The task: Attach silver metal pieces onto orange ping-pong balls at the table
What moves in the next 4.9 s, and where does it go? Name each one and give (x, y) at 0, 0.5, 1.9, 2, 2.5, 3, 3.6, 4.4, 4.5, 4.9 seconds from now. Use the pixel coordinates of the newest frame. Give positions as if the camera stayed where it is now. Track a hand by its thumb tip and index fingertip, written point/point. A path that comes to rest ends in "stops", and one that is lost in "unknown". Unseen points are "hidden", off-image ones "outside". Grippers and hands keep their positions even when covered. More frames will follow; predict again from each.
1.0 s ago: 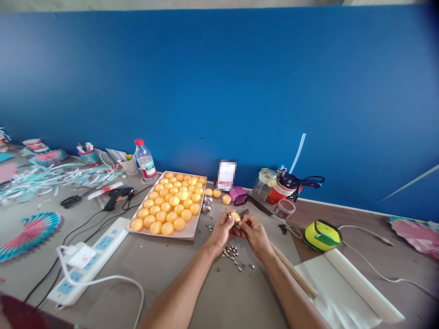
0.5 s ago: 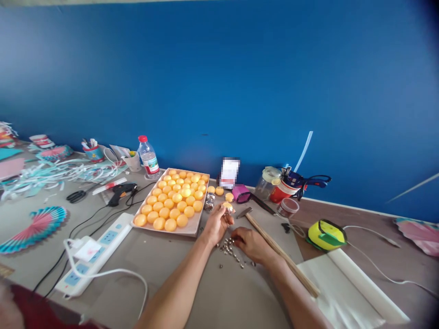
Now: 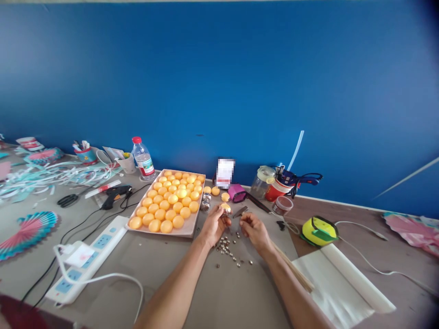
orange ping-pong ball with silver studs: (226, 208) (228, 210) (233, 215) (233, 215) (229, 210) (226, 208) (226, 209) (231, 211) stops
left hand: (225, 207)/(226, 208) (228, 209)/(229, 209) (233, 213)/(235, 211) (233, 214)/(235, 211) (228, 209)/(231, 209) (224, 206)/(226, 207) (223, 206)/(226, 207) (232, 215)/(233, 208) (232, 215)/(234, 208) (235, 217)/(236, 208)
right hand: (239, 222)/(241, 222) (242, 218)/(242, 217) (237, 220)/(238, 222) (237, 220)/(238, 223) (239, 218)/(240, 222) (240, 231)/(236, 236) (247, 217)/(247, 221) (239, 218)/(240, 220) stops

